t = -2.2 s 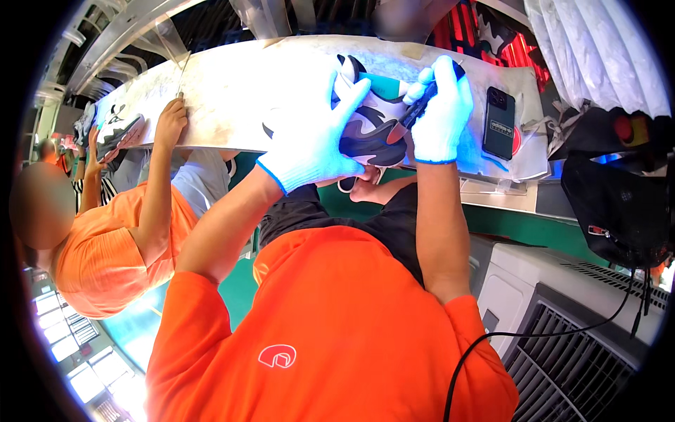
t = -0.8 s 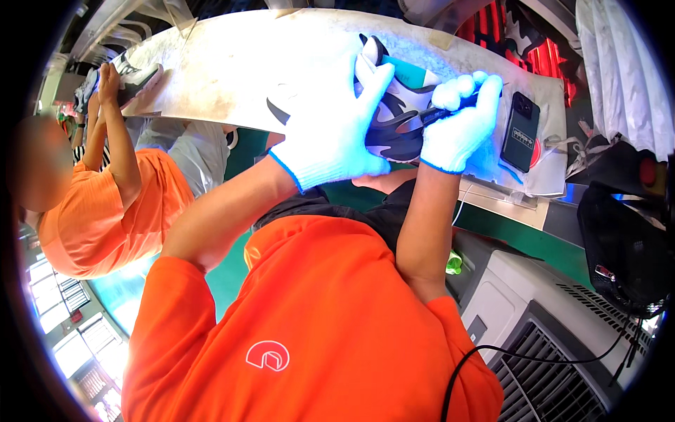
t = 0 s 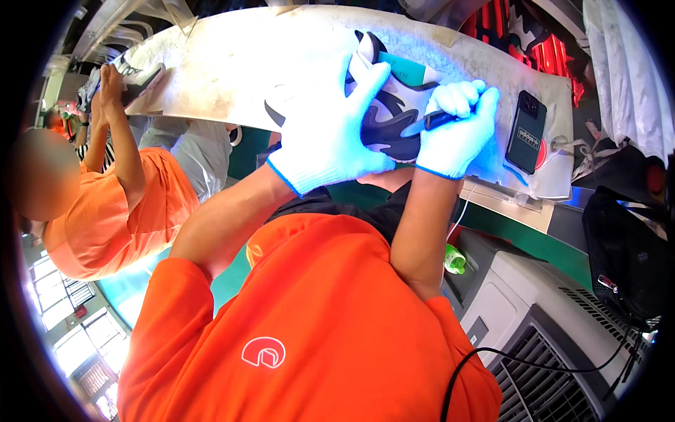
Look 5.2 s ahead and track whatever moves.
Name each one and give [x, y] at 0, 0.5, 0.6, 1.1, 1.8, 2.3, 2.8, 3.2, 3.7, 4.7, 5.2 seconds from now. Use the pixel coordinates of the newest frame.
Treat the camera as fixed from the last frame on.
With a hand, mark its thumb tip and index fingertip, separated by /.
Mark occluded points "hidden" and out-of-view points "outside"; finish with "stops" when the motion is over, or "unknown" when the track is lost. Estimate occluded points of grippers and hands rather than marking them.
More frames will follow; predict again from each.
white and black sneaker with sole on a green last: [369, 105] [375, 106] [377, 105] [365, 105] [355, 109] [374, 114] [368, 118] [372, 115] [373, 126] [348, 118] [348, 115]
black-handled knife: [435, 120] [472, 112] [477, 109] [472, 120] [472, 120] [472, 120] [472, 120] [456, 106] [419, 166] [414, 158] [422, 141]
left hand: [381, 150]/[386, 66] [378, 152]/[384, 63] [379, 155]/[384, 65] [362, 162]/[365, 80] [331, 153]/[335, 81] [362, 152]/[344, 85] [369, 162]/[348, 81] [368, 154]/[352, 79] [357, 168]/[346, 92] [337, 146]/[330, 85] [337, 151]/[347, 94]
right hand: [500, 90]/[483, 91] [481, 70]/[477, 80] [465, 83]/[482, 82] [380, 140]/[409, 106] [381, 144]/[408, 114] [381, 155]/[403, 120] [405, 157]/[408, 131] [450, 101]/[478, 88] [432, 118]/[427, 122] [426, 115]/[421, 113] [409, 97]/[401, 101]

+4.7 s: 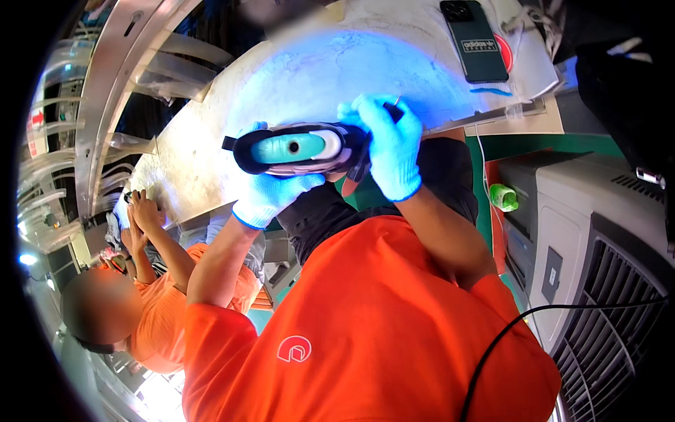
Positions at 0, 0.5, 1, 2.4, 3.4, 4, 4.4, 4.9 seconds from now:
white and black sneaker with sole on a green last: [297, 153] [296, 150] [308, 176] [309, 71] [290, 81] hidden hidden hidden
black-handled knife: [364, 156] [365, 135] [360, 146] hidden hidden [397, 96] stops
left hand: [309, 177]/[275, 130] [311, 181]/[286, 133] [289, 180]/[277, 168] [300, 115]/[267, 60] [289, 122]/[260, 80] [293, 133]/[251, 110] [287, 132]/[257, 115] [289, 137]/[257, 120]
right hand: [360, 102]/[357, 103] [336, 97]/[337, 103] [328, 130]/[332, 135] [364, 97]/[374, 102] [368, 60]/[383, 38] outside unknown

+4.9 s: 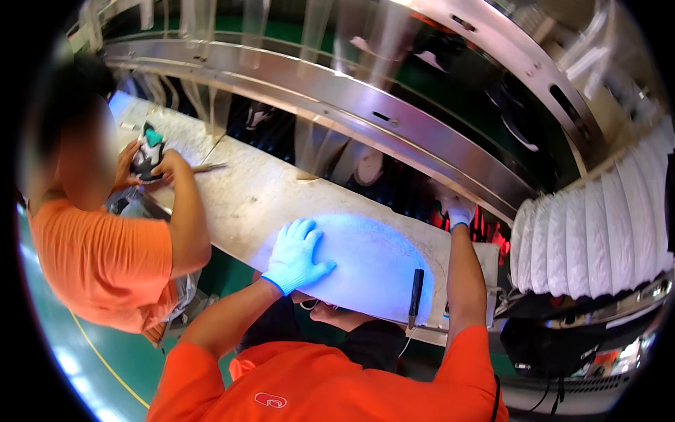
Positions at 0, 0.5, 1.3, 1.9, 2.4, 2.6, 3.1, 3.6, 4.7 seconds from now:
white sneaker upper on a green last: hidden [401, 220] [334, 255] [325, 262] [347, 265] [371, 282] [386, 306] [379, 319] [382, 314]
black and pink shoe sole: [515, 114] [515, 114] [515, 106] [372, 281] [375, 281] [395, 331] [381, 344] [372, 357] [369, 355]
left hand: [331, 264]/[320, 232] [331, 263]/[329, 223] [334, 284]/[318, 246] [327, 290]/[311, 250] [330, 295]/[347, 284] [371, 303]/[382, 265] [370, 333]/[377, 328] [372, 368]/[356, 353] [364, 360]/[350, 337]
right hand: [446, 195]/[454, 194] [433, 230]/[432, 215] [514, 131]/[515, 130] [351, 334]/[361, 324] [378, 327]/[379, 318] [397, 347]/[411, 331] [401, 344]/[410, 329] [370, 361]/[389, 355] [362, 352]/[395, 341]

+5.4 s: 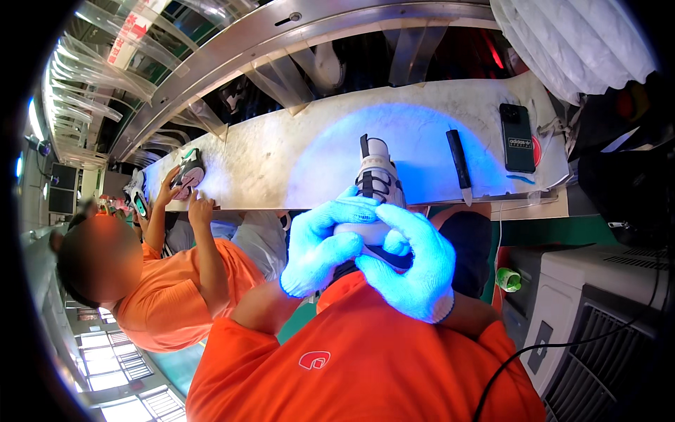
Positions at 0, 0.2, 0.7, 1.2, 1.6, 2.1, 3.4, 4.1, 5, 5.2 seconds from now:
white sneaker upper on a green last: [376, 192] [377, 194] [375, 192] [370, 190] [364, 192] [374, 189] [366, 187] [361, 183] [354, 186] [354, 183]
black and pink shoe sole: [384, 255] [386, 253] [375, 247] [358, 239] [348, 240] [357, 237] [356, 232] [352, 228] [345, 224] [342, 225]
left hand: [354, 244]/[369, 218] [364, 253]/[374, 212] [362, 263]/[366, 215] [341, 251]/[347, 208] [328, 232]/[338, 208] [339, 233]/[348, 199] [324, 228]/[331, 189] [319, 227]/[326, 191] [331, 229]/[322, 188] [330, 227]/[322, 185]
right hand: [361, 255]/[383, 209] [364, 256]/[387, 201] [356, 250]/[383, 202] [340, 244]/[366, 209] [326, 243]/[349, 212] [330, 238]/[355, 202] [348, 242]/[369, 210] [345, 240]/[367, 215] [346, 239]/[374, 211] [345, 247]/[367, 226]

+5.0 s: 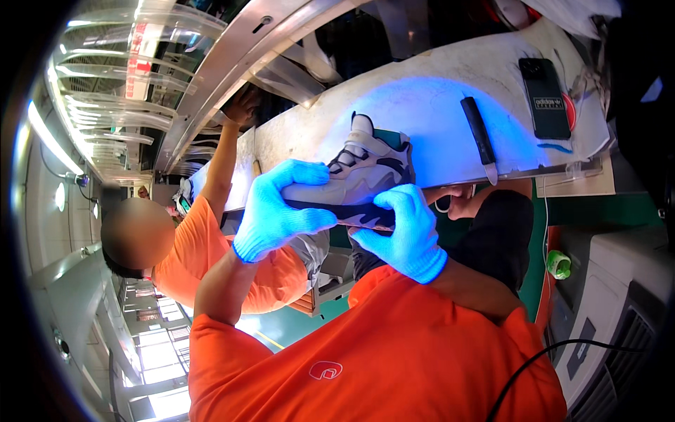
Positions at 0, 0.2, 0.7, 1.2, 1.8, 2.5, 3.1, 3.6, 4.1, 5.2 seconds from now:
white sneaker upper on a green last: [356, 173] [358, 170] [356, 167] [349, 166] [352, 159] [362, 162] [353, 163] [355, 164] [355, 163] [391, 153]
black and pink shoe sole: [350, 214] [349, 215] [346, 208] [344, 202] [346, 197] [354, 195] [350, 194] [358, 198] [362, 196] [386, 192]
left hand: [332, 220]/[323, 179] [331, 218]/[323, 175] [324, 222]/[322, 180] [316, 214]/[318, 170] [343, 195]/[327, 162] [333, 211]/[340, 162] [332, 175]/[325, 144] [352, 197]/[336, 161] [357, 196]/[334, 160] [362, 226]/[355, 158]
right hand: [357, 228]/[379, 198] [357, 237]/[376, 214] [357, 218]/[375, 194] [354, 212]/[371, 174] [341, 204]/[358, 171] [371, 214]/[392, 188] [366, 206]/[383, 184] [364, 208]/[378, 187] [364, 206]/[382, 175] [422, 211]/[447, 162]

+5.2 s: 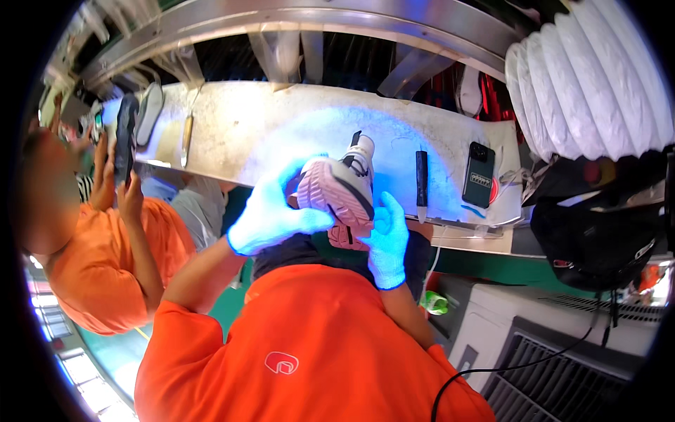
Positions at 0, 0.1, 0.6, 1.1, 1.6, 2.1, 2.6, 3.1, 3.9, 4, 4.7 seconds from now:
white sneaker upper on a green last: [353, 169] [355, 171] [363, 173] [357, 208] [338, 213] [367, 206] [370, 202] [381, 215] [382, 217] [382, 214] [367, 216]
black and pink shoe sole: [335, 200] [335, 202] [359, 209] [339, 244] [314, 242] [326, 208] [336, 204] [338, 215] [383, 282] [382, 282] [344, 238]
left hand: [329, 225]/[327, 161] [336, 233]/[320, 177] [364, 238]/[361, 195] [356, 269]/[338, 231] [311, 296]/[321, 282] [350, 283]/[354, 268] [356, 277]/[361, 264] [383, 292]/[382, 277] [384, 299]/[396, 276] [383, 296]/[392, 272] [338, 260]/[348, 198]
right hand: [354, 227]/[383, 193] [353, 230]/[379, 197] [393, 249]/[431, 207] [323, 253]/[364, 209] [292, 287]/[332, 220] [344, 308]/[378, 235] [355, 296]/[375, 232] [378, 301]/[376, 276] [383, 296]/[400, 269] [395, 294]/[402, 266] [346, 285]/[382, 231]

